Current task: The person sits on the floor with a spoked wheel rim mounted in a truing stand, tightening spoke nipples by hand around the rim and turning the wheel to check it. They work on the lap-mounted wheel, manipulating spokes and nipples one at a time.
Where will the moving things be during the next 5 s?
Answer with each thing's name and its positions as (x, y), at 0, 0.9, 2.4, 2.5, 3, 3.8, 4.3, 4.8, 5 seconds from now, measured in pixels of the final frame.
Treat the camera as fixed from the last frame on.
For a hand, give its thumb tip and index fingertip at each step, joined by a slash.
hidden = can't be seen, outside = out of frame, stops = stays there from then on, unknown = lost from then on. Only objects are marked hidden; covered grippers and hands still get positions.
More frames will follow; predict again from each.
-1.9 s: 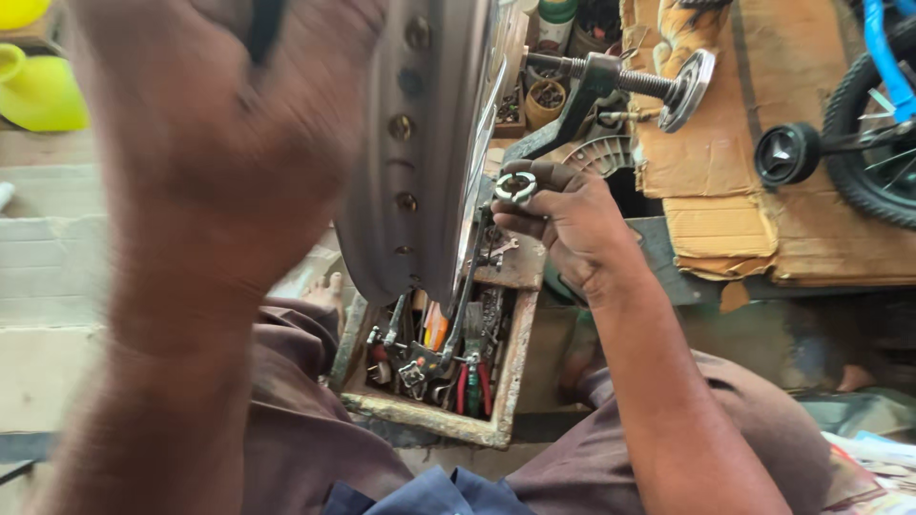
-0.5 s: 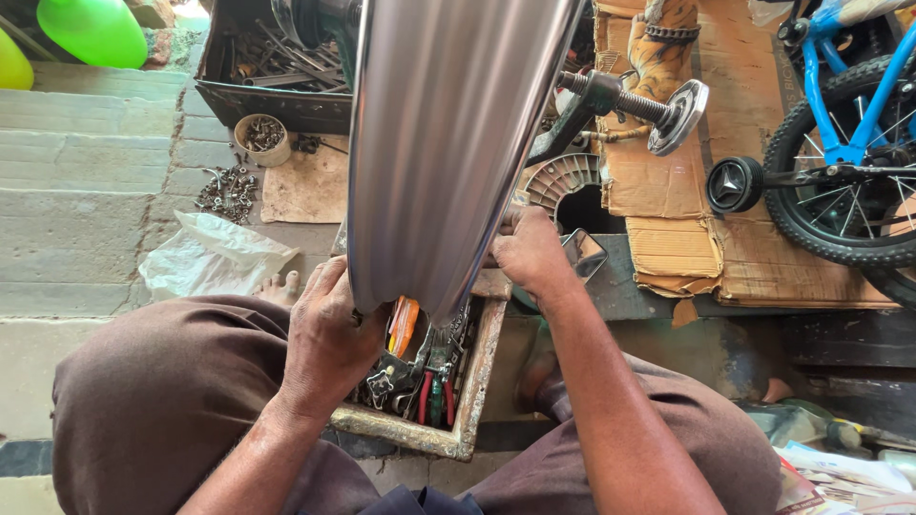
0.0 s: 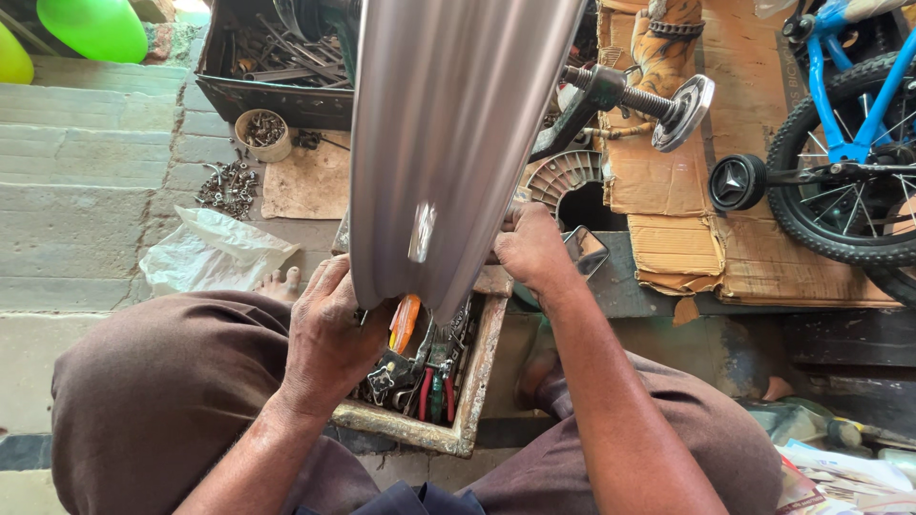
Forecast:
chrome spoked wheel: (451, 129) (446, 132) (403, 127) (403, 133) (364, 113) (309, 90) (297, 96) (313, 90) (307, 84)
round metal spoke wrench: hidden hidden (464, 228) (461, 230) (454, 224) (403, 240) (396, 249) hidden hidden
left hand: (395, 290)/(393, 268) (393, 292)/(393, 270) (369, 295)/(362, 276) (365, 289)/(349, 269) (359, 224)/(357, 214) (379, 224)/(385, 190) (385, 226)/(365, 226) (368, 238)/(367, 217) (346, 234)/(361, 217)
right hand: (487, 239)/(472, 219) (484, 237)/(472, 219) (469, 231)/(468, 224) (467, 231)/(467, 225) (456, 227)/(454, 222) (405, 253)/(406, 237) (401, 259)/(401, 244) (385, 246)/(402, 236) (410, 249)/(411, 242)

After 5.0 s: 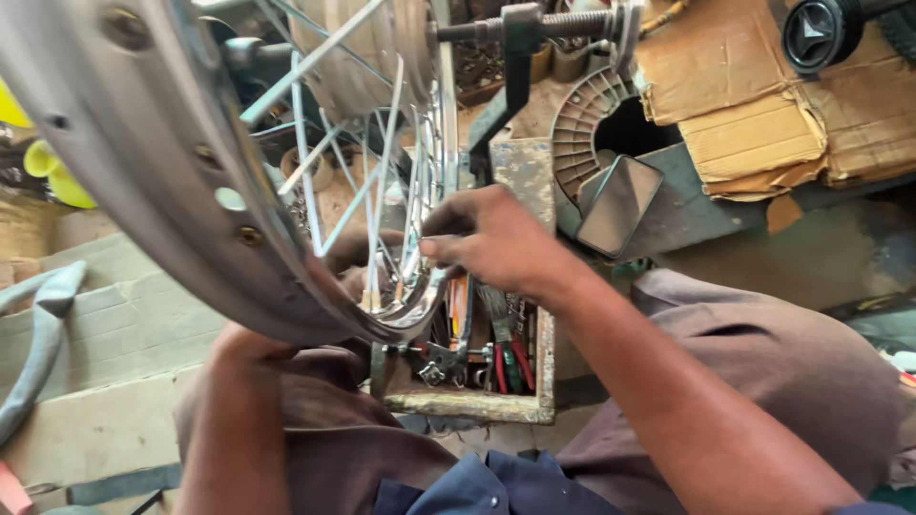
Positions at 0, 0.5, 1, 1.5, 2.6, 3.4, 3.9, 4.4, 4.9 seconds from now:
chrome spoked wheel: (272, 136) (283, 132) (289, 139) (282, 145) (284, 135) (289, 113) (288, 113) (277, 117) (263, 119)
round metal spoke wrench: hidden hidden (403, 228) (404, 260) (383, 270) hidden hidden (380, 264) hidden
left hand: (347, 259)/(364, 235) (373, 264)/(367, 254) (403, 243)/(403, 216) (382, 252)/(407, 237) (361, 267)/(369, 245) (385, 285)/(393, 257) (395, 283)/(378, 258) (382, 292)/(367, 239) (381, 290)/(391, 251)
right hand: (423, 249)/(426, 239) (439, 255)/(436, 241) (449, 234)/(449, 225) (439, 248)/(443, 235) (427, 249)/(442, 239) (433, 237)/(445, 227) (436, 220)/(448, 204) (429, 225)/(439, 213) (429, 221)/(441, 206)

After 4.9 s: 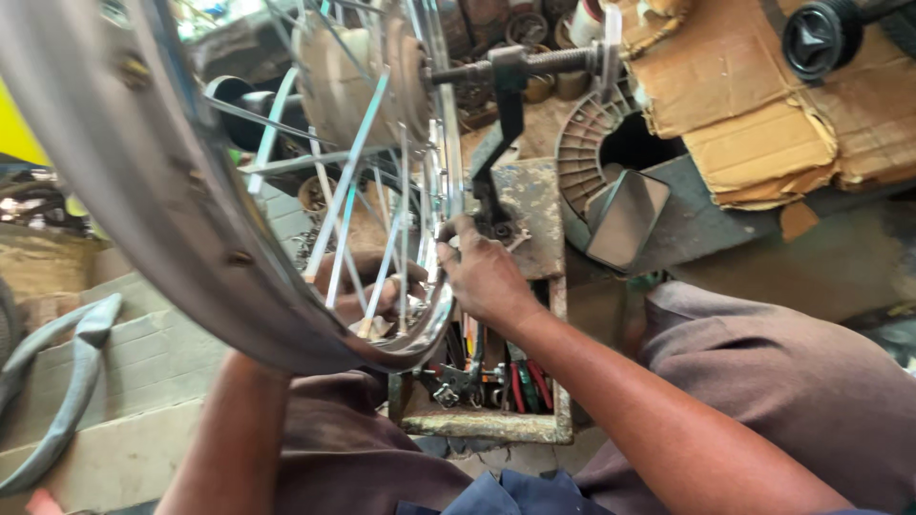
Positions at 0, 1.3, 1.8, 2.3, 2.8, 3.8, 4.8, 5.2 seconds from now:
chrome spoked wheel: (279, 157) (293, 173) (297, 178) (293, 177) (296, 181) (296, 177) (317, 150) (308, 152)
round metal spoke wrench: hidden hidden (395, 282) (393, 290) (365, 300) (383, 291) (457, 265) (475, 239)
left hand: (393, 315)/(402, 276) (404, 281)/(413, 248) (388, 282)/(392, 260) (348, 290)/(358, 264) (357, 311)/(364, 288) (383, 298)/(395, 268) (368, 286)/(369, 263) (417, 264)/(404, 231)
right hand: (439, 245)/(450, 229) (437, 266)/(445, 252) (431, 277)/(441, 266) (429, 283)/(439, 278) (407, 302)/(425, 296) (422, 279)/(430, 264) (440, 264)/(453, 256) (437, 263)/(437, 244)

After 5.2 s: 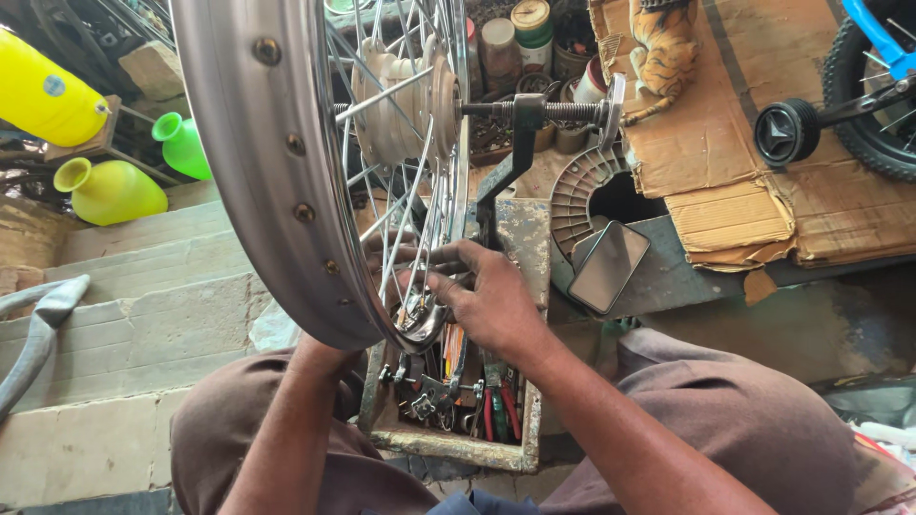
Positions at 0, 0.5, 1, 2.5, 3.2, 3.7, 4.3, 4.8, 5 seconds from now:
chrome spoked wheel: (329, 157) (354, 183) (404, 180) (443, 180) (443, 177) (446, 177) (446, 165) (382, 137) (397, 138)
round metal spoke wrench: (470, 261) (493, 237) (501, 249) hidden hidden hidden hidden (503, 260) (499, 258)
left hand: (413, 276)/(404, 244) (217, 133)/(249, 194) (383, 353)/(387, 325) (401, 322)/(401, 309) (420, 327)/(410, 306) (414, 332)/(412, 315) (413, 336)/(412, 320) (376, 348)/(333, 289) (398, 355)/(367, 306)
right hand: (433, 277)/(434, 260) (506, 241)/(502, 228) (508, 250)/(503, 238) (495, 257)/(503, 244) stops

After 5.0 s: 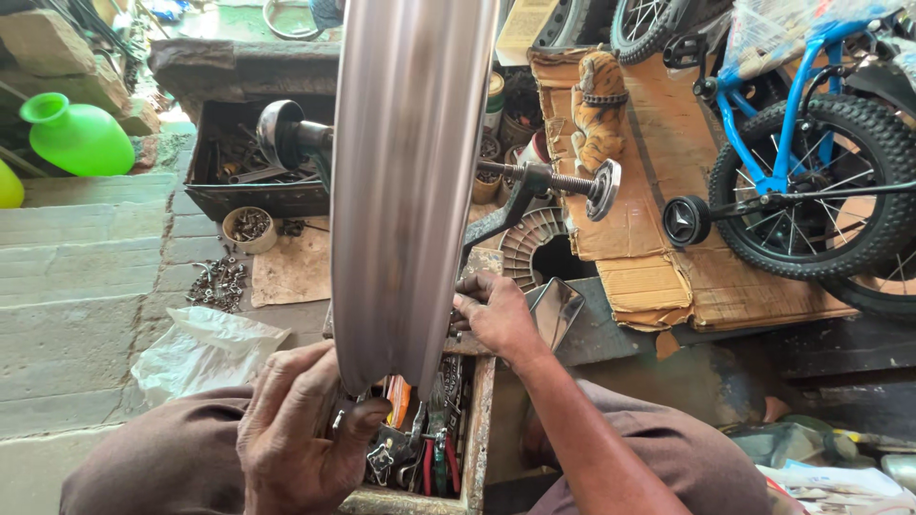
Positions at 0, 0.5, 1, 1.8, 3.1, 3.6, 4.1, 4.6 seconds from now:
chrome spoked wheel: (408, 179) (398, 163) (350, 167) (295, 177) (293, 157) (284, 187) (291, 202) (299, 208)
round metal spoke wrench: (452, 302) (444, 296) (436, 298) (401, 292) hidden hidden hidden (345, 352)
left hand: (386, 399)/(352, 344) (367, 369)/(360, 349) (355, 375)/(364, 363) (383, 278)/(384, 278) (315, 286)/(340, 278) (380, 334)/(360, 318) (348, 321)/(359, 297) (316, 337)/(358, 328)
right hand: (455, 298)/(454, 293) (451, 298)/(451, 292) (444, 298)/(446, 290) (396, 303)/(399, 286) (389, 305)/(391, 302) (392, 292)/(403, 270) (386, 287)/(392, 289) (387, 294)/(382, 296)

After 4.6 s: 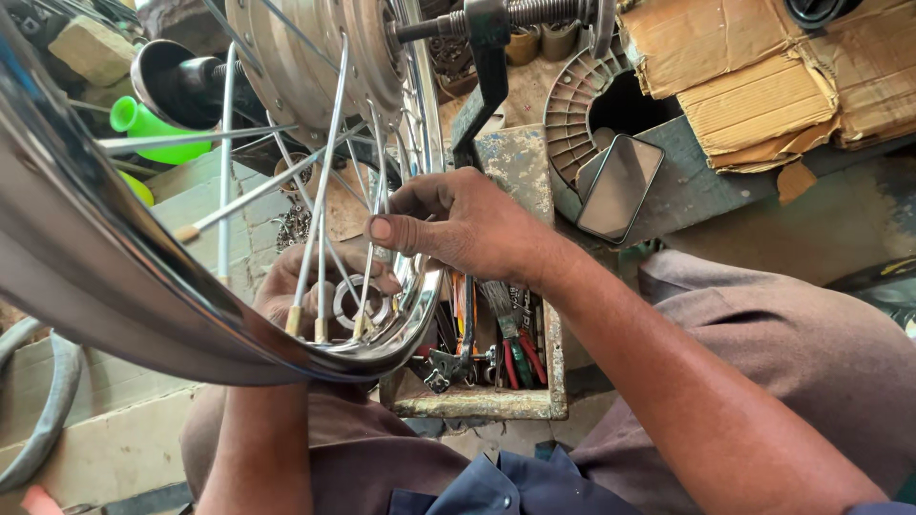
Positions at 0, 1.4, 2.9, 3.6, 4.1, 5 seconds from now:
chrome spoked wheel: (250, 164) (256, 169) (248, 177) (250, 166) (253, 171) (254, 186)
round metal spoke wrench: (358, 300) (365, 298) hidden (357, 287) (358, 277) (341, 302)
left hand: (316, 297)/(370, 270) (343, 289)/(367, 271) (364, 291)/(371, 268) (357, 280)/(371, 259) (366, 292)/(375, 256) (317, 314)/(367, 294)
right hand: (374, 233)/(393, 226) (392, 210)/(408, 203) (397, 199)/(419, 165) (398, 210)/(415, 166) (400, 211)/(415, 168) (393, 243)/(411, 202)

